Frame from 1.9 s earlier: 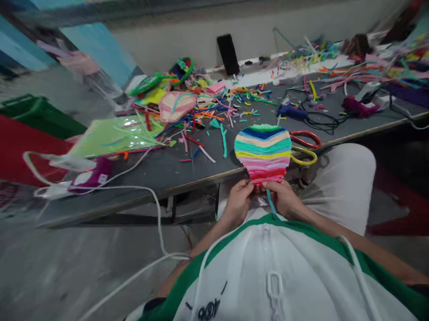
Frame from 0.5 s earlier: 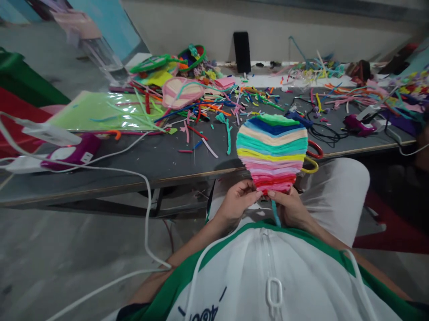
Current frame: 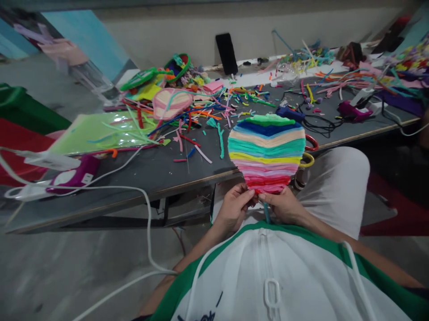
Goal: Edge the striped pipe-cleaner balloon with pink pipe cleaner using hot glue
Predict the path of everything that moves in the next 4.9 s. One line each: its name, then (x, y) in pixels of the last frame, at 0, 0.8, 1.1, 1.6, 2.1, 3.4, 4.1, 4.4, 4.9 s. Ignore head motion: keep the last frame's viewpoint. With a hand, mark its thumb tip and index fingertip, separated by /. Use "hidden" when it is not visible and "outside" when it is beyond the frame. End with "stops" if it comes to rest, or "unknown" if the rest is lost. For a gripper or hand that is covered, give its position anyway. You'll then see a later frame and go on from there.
striped pipe-cleaner balloon: (267, 152) (258, 156) (254, 157) (255, 158) (257, 158) (256, 159) (252, 160) stops
left hand: (254, 191)/(251, 190) (254, 189)/(252, 194) (255, 188)/(251, 195) (255, 195)/(251, 200) (255, 193)/(251, 197) (252, 195)/(246, 196) (251, 195)/(246, 193) (251, 196)/(246, 194) (251, 197)/(251, 199)
right hand: (260, 195)/(256, 187) (258, 190)/(253, 187) (252, 197)/(249, 189) (254, 192)/(250, 187) (256, 192)/(252, 187) (253, 197)/(252, 189) (252, 196)/(249, 191) (253, 193)/(252, 191) (256, 197)/(256, 197)

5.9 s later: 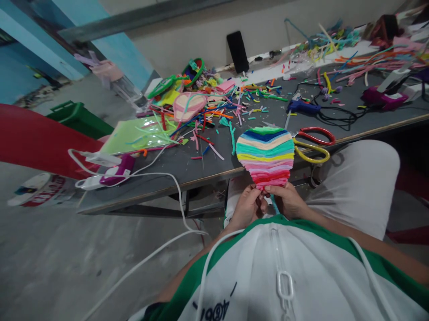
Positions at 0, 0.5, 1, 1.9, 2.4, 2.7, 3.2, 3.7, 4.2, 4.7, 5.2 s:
striped pipe-cleaner balloon: (265, 157) (268, 156) (263, 157) (261, 159) (255, 156) (255, 156) (256, 157) (256, 157) (257, 157) (258, 159) (258, 161)
left hand: (263, 186)/(260, 190) (265, 190)/(260, 194) (263, 189)/(259, 197) (257, 186)/(257, 194) (256, 184)/(253, 192) (257, 184)/(255, 192) (245, 180)/(256, 188) (254, 180)/(256, 186) (252, 178)/(253, 179) (251, 177)/(254, 182) (241, 177)/(244, 174)
right hand: (265, 189)/(265, 186) (266, 190)/(265, 187) (264, 192)/(263, 187) (263, 192)/(263, 191) (278, 174)/(274, 182) (270, 179)/(269, 186) (274, 179)/(272, 183) (283, 168)/(277, 173) (281, 167)/(278, 173) (277, 171)/(273, 170) (279, 169)/(277, 173)

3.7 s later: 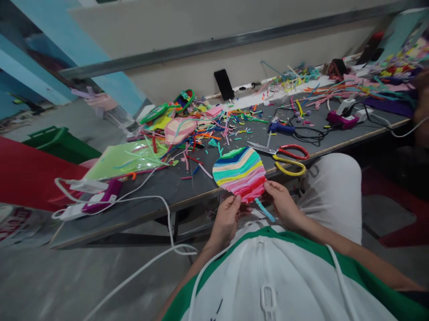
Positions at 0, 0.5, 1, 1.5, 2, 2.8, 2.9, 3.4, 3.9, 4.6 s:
striped pipe-cleaner balloon: (241, 174) (242, 174) (243, 176) (243, 178) (242, 178) (240, 180) (235, 178) (232, 188) (238, 191) (238, 198)
left hand: (240, 196)/(243, 201) (239, 194)/(240, 195) (237, 193)/(241, 197) (228, 194)/(231, 190) (228, 194)/(234, 192) (231, 200)/(235, 197) (229, 200)/(233, 197) (203, 206)/(205, 192) (198, 199)/(206, 187) (204, 197)/(211, 206)
right hand: (265, 183)/(261, 187) (264, 182)/(262, 187) (261, 186)/(258, 185) (262, 184)/(262, 187) (262, 183)/(261, 186) (259, 184)/(257, 186) (256, 185)/(253, 185) (255, 174)/(244, 166) (258, 177)/(248, 168) (256, 182)/(246, 174)

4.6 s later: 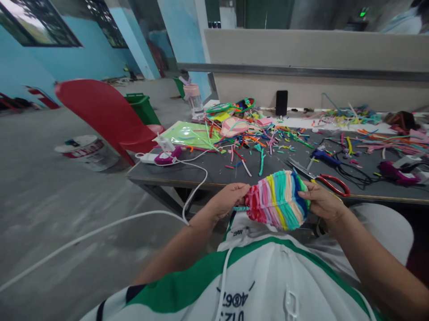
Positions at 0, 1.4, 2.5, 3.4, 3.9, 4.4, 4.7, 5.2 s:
striped pipe-cleaner balloon: (278, 201) (276, 220) (276, 226) (278, 211) (285, 177) (292, 174) (289, 174) (287, 175)
left hand: (254, 187)/(254, 198) (262, 204)/(257, 209) (258, 207)/(257, 213) (254, 201)/(253, 206) (258, 186)/(259, 185) (260, 187)/(261, 183) (265, 193)/(264, 189) (262, 203)/(269, 198)
right hand: (298, 195)/(289, 184) (265, 195)/(261, 198) (269, 202)/(266, 203) (279, 186)/(275, 169) (312, 206)/(291, 189) (285, 198)/(281, 191) (282, 197)/(278, 190) (279, 199)/(277, 200)

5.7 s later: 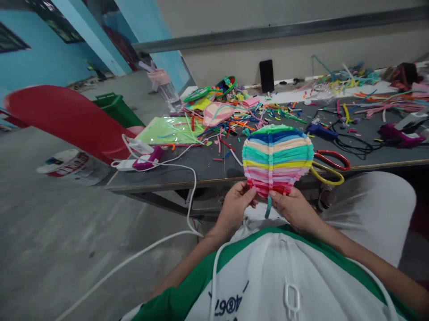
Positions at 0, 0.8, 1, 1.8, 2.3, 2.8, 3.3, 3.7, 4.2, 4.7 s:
striped pipe-cleaner balloon: (277, 160) (270, 163) (262, 168) (264, 166) (299, 161) (281, 169) (279, 176) (279, 181) (270, 184) (270, 185)
left hand: (256, 188)/(254, 186) (257, 190)/(256, 193) (255, 188)/(253, 193) (255, 190)/(256, 191) (285, 210)/(291, 200) (260, 172)/(263, 171) (270, 186)/(268, 176) (267, 184)/(267, 173) (260, 161)/(258, 159) (261, 163)/(258, 159)
right hand: (270, 191)/(265, 189) (271, 195)/(266, 186) (282, 188)/(274, 188) (278, 191)/(271, 187) (291, 190)/(283, 175) (294, 179)/(285, 171) (303, 164)/(292, 160) (299, 166)/(289, 164) (301, 186)/(290, 187) (297, 198)/(290, 193)

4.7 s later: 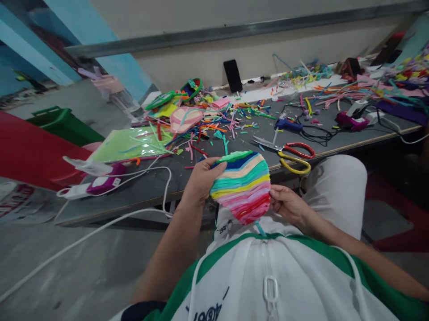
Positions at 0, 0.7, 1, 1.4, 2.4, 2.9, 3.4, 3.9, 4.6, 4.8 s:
striped pipe-cleaner balloon: (243, 185) (243, 185) (249, 172) (248, 170) (247, 179) (252, 180) (243, 153) (222, 155) (202, 139) (199, 137)
left hand: (230, 165)/(228, 161) (231, 164)/(230, 162) (220, 169)/(224, 168) (245, 201)/(242, 202) unknown
right hand: (269, 193)/(263, 189) (267, 188)/(262, 184) (267, 175)/(264, 174) (266, 173)/(263, 171) (268, 148)/(261, 144) (264, 147)/(258, 145) (257, 127)/(255, 126) (232, 116)/(228, 115) (226, 146)/(221, 153) (226, 149)/(223, 154)

